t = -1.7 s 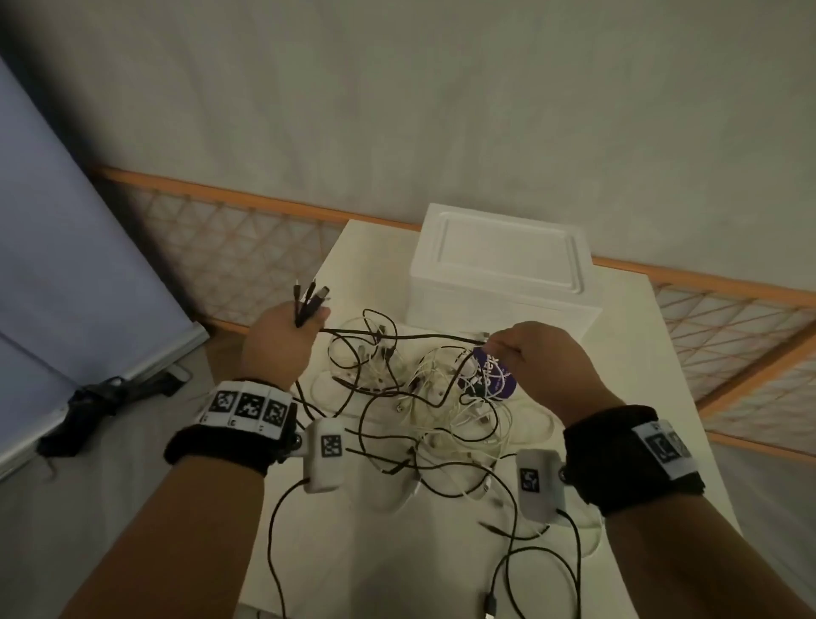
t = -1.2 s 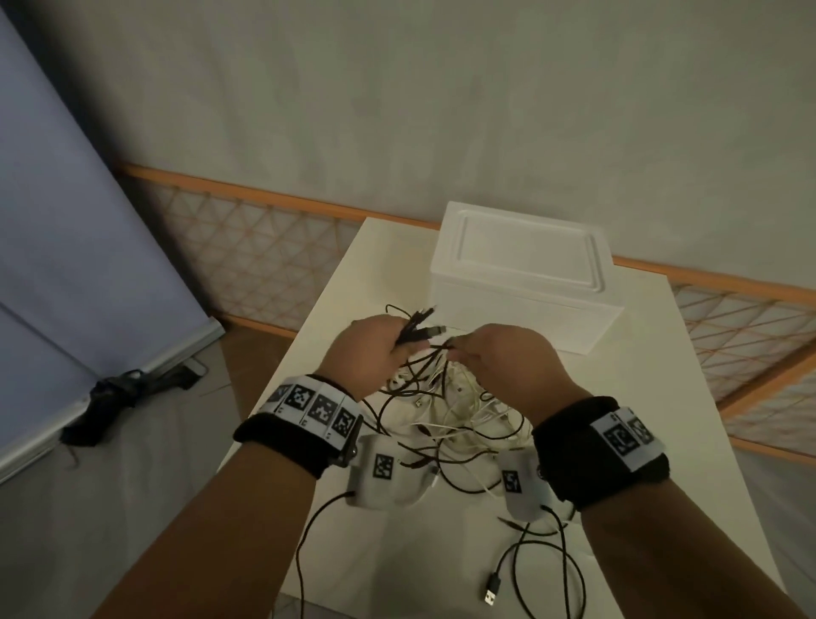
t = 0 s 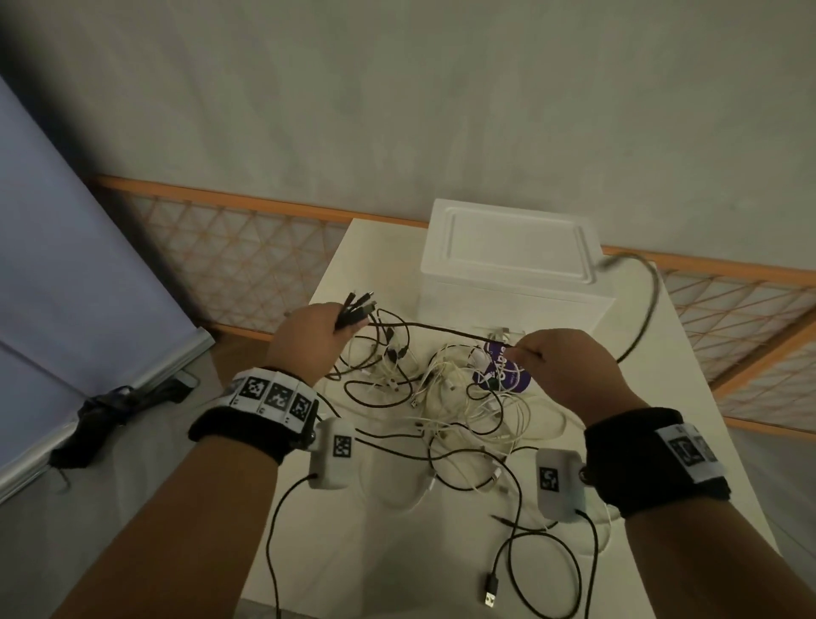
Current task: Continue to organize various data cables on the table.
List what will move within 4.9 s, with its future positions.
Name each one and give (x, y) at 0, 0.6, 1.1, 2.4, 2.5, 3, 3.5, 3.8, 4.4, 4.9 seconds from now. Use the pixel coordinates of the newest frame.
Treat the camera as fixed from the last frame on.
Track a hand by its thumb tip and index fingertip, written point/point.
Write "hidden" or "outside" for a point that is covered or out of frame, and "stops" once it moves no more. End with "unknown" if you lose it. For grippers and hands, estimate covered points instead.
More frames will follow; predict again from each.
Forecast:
bundle of black and white data cables: (370, 319) (424, 369) (393, 366) (341, 309) (361, 321) (473, 455) (470, 432) (389, 355) (377, 383) (442, 467)
left hand: (364, 316)/(343, 334) (415, 366)/(411, 361) (383, 348)/(369, 362) (153, 223)/(172, 245) (218, 238)/(230, 255) (438, 341)/(437, 354) (506, 386)/(508, 367) (390, 282)/(389, 290) (358, 300)/(356, 306) (463, 400)/(462, 401)
right hand: (508, 348)/(518, 363) (468, 377)/(473, 390) (531, 383)/(555, 405) (478, 327)/(504, 338) (492, 323)/(518, 337) (570, 351)/(594, 366) (496, 363)/(496, 362) (511, 370)/(530, 383) (696, 310)/(693, 324) (707, 411)/(718, 425)

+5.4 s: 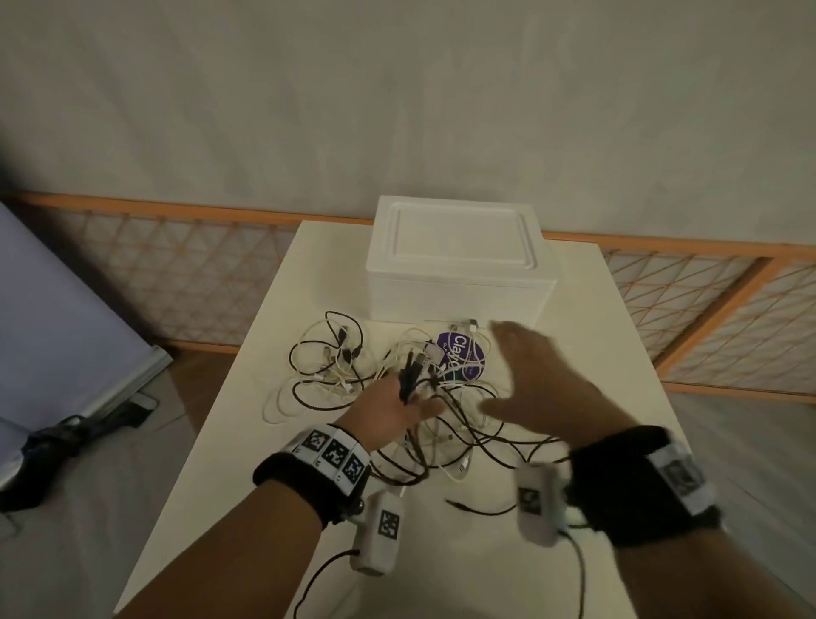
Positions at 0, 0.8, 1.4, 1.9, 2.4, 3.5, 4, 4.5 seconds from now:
bundle of black and white data cables: (416, 459) (386, 478) (357, 511) (349, 500) (361, 500) (406, 451) (398, 450) (406, 450)
white data cable: hidden hidden hidden hidden hidden (443, 429) (386, 385) (389, 378)
left hand: (450, 403)/(429, 386) (345, 413)/(351, 414) (320, 475)/(325, 467) (307, 449)/(310, 449) (327, 441)/(335, 445) (350, 381)/(356, 382) (365, 373)/(376, 378) (372, 380)/(381, 384)
right hand: (472, 406)/(493, 320) (363, 449)/(380, 461) (367, 475)/(353, 464) (346, 410)/(341, 414) (368, 432)/(353, 424) (457, 424)/(463, 434) (392, 381)/(396, 391) (411, 396)/(392, 376)

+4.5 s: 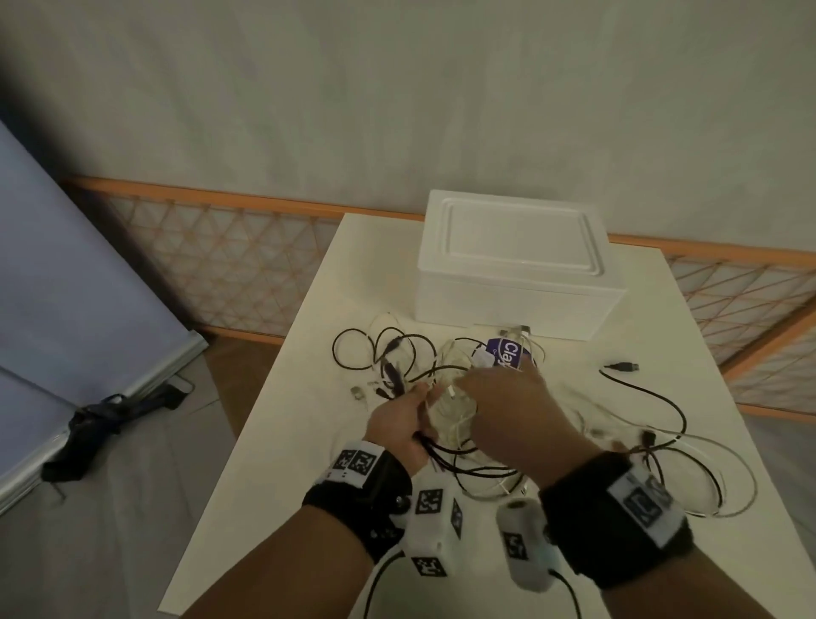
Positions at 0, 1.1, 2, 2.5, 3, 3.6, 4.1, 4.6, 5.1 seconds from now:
bundle of black and white data cables: (462, 468) (446, 445) (406, 433) (406, 469) (387, 463) (430, 403) (513, 482) (526, 592) (526, 530)
white data cable: (446, 389) (437, 391) (432, 396) (448, 387) (401, 426) hidden hidden hidden hidden
left hand: (425, 389)/(436, 394) (410, 364)/(399, 380) (342, 337)/(332, 367) (405, 365)/(401, 391) (357, 345)/(359, 364) (309, 313)/(314, 350) (409, 390)/(406, 417) (447, 447)/(442, 474) (460, 423)/(452, 435)
right hand: (474, 412)/(451, 388) (450, 403)/(440, 397) (506, 388)/(504, 390) (491, 387)/(476, 380) (589, 385)/(595, 372) (510, 397)/(503, 393) (599, 499)/(624, 477) (529, 480)/(508, 472) (543, 406)/(535, 403)

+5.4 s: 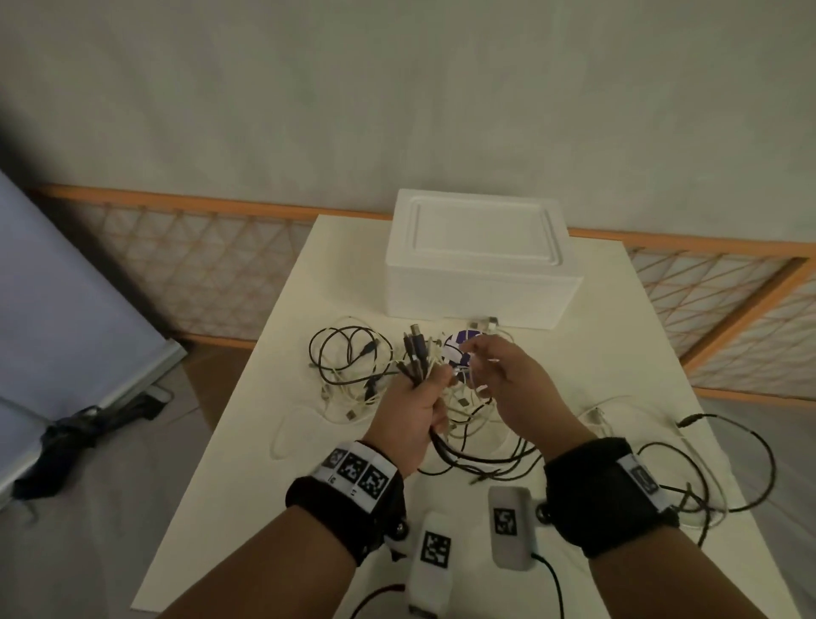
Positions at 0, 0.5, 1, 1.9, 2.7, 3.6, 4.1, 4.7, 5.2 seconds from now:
bundle of black and white data cables: (472, 462) (478, 469) (448, 434) (469, 449) (472, 434) (463, 441) (455, 450) (451, 463) (460, 454)
white data cable: (467, 357) (457, 350) (432, 389) (466, 362) (426, 341) (468, 372) (517, 341) (549, 289) (543, 310)
left hand: (449, 368)/(452, 380) (462, 371)/(468, 386) (400, 348)/(410, 360) (464, 365)/(464, 353) (457, 342)/(453, 343) (456, 334)/(464, 337) (454, 364)/(448, 354) (463, 377)/(459, 377) (463, 364)/(459, 363)
right hand: (475, 356)/(461, 352) (461, 344)/(460, 333) (442, 399)/(439, 400) (469, 351)/(462, 354) (452, 360)/(457, 364) (445, 362)/(439, 354) (464, 323)/(464, 339) (509, 258)/(501, 274) (469, 322)/(497, 286)

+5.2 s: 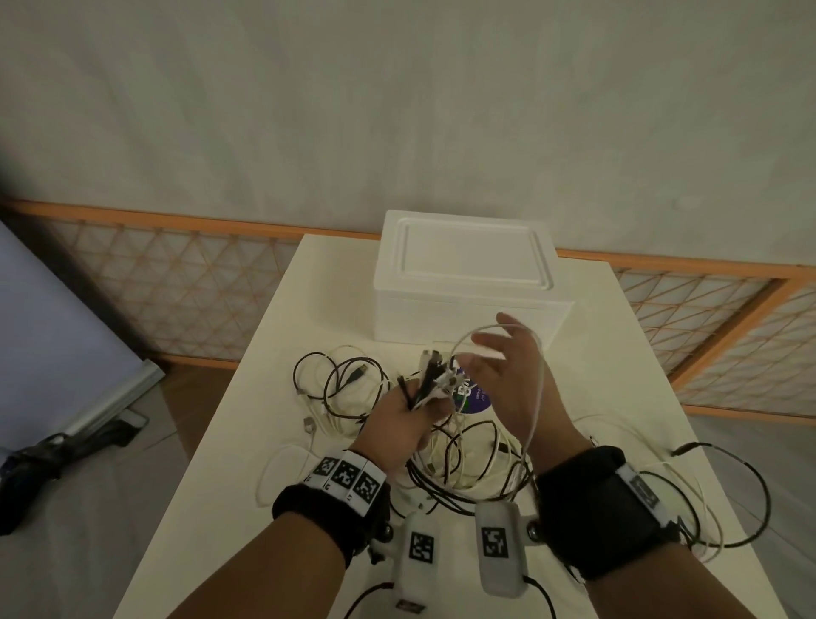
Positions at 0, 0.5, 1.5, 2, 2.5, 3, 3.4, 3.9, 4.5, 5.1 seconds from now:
bundle of black and white data cables: (453, 498) (464, 490) (459, 488) (457, 517) (447, 494) (418, 476) (419, 467) (407, 474) (391, 455) (387, 482)
white data cable: (538, 342) (527, 353) (483, 388) (515, 360) hidden hidden hidden hidden hidden hidden
left hand: (455, 398)/(450, 398) (445, 393)/(433, 396) (451, 392)/(441, 396) (451, 411)/(446, 429) (385, 380)/(379, 416) (391, 369)/(394, 421) (276, 384)/(284, 425) (307, 362)/(311, 408) (212, 333)/(222, 397) (255, 339)/(248, 398)
right hand: (461, 355)/(490, 316) (453, 407)/(451, 400) (444, 421)/(444, 405) (465, 370)/(451, 381) (536, 445)/(549, 450) (412, 478)/(420, 452) (519, 453)/(543, 467) (434, 525)/(438, 402) (494, 474)/(511, 459) (557, 424)/(546, 416)

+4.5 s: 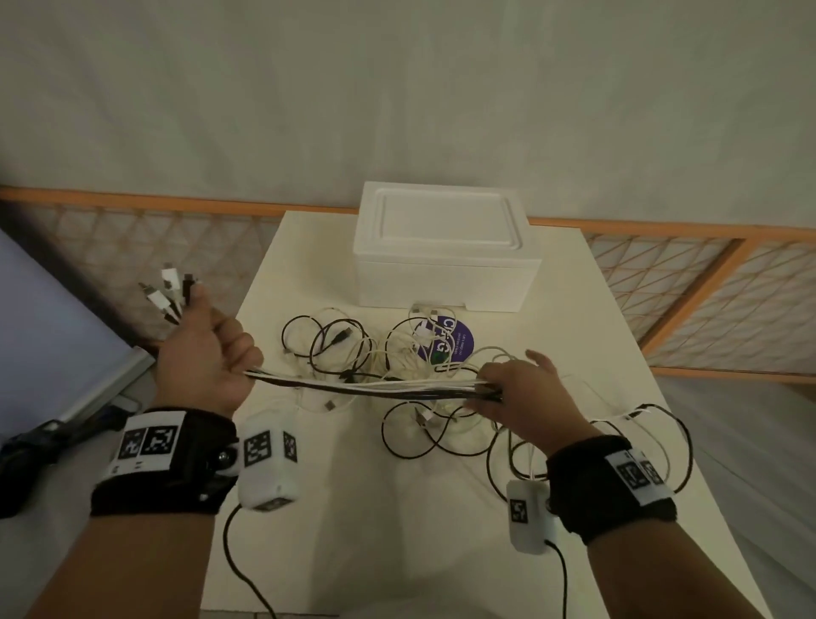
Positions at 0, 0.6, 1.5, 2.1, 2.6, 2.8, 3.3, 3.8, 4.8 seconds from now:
bundle of black and white data cables: (370, 387) (368, 410) (373, 447) (378, 442) (395, 432) (375, 401) (402, 417) (410, 405) (397, 454)
kinked off-white USB cable: hidden hidden (412, 390) (413, 326) (397, 306) (376, 296) (443, 242) (451, 240) (368, 381)
left hand: (201, 281)/(214, 334) (241, 285)/(237, 334) (292, 308)/(271, 347) (359, 337)/(360, 358) (396, 331)/(388, 333) (342, 290)/(340, 291) (381, 307)/(390, 314) (339, 302)/(360, 335) (369, 353)/(379, 362)
right hand: (464, 404)/(480, 392) (521, 361)/(512, 356) (410, 386)/(431, 393) (409, 315)/(400, 290) (399, 334)/(396, 314) (411, 404)/(427, 413) (443, 286)/(439, 303) (426, 291)/(432, 298) (357, 403)/(373, 420)

